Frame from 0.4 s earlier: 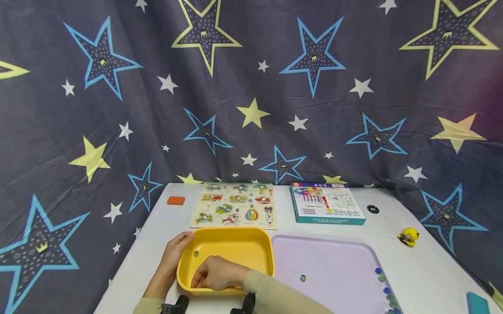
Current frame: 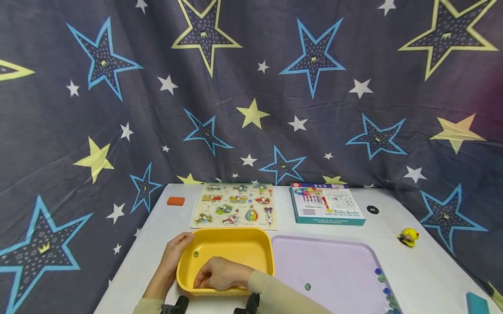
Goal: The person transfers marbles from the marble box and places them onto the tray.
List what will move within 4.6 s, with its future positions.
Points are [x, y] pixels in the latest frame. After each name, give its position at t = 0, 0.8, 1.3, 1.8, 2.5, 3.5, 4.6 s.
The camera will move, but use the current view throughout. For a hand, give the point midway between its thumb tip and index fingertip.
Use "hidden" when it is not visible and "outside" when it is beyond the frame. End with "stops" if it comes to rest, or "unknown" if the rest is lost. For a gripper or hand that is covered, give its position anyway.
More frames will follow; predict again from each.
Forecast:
blue glass marble: hidden [261, 238] [296, 255] [296, 250] [300, 253] [300, 253] hidden
green glass marble: [196, 254] [196, 254] [196, 254] [196, 254] [196, 254] hidden [281, 242]
right hand: [206, 290] [265, 241] [302, 257] [302, 253] [224, 251] [200, 260] [286, 244]

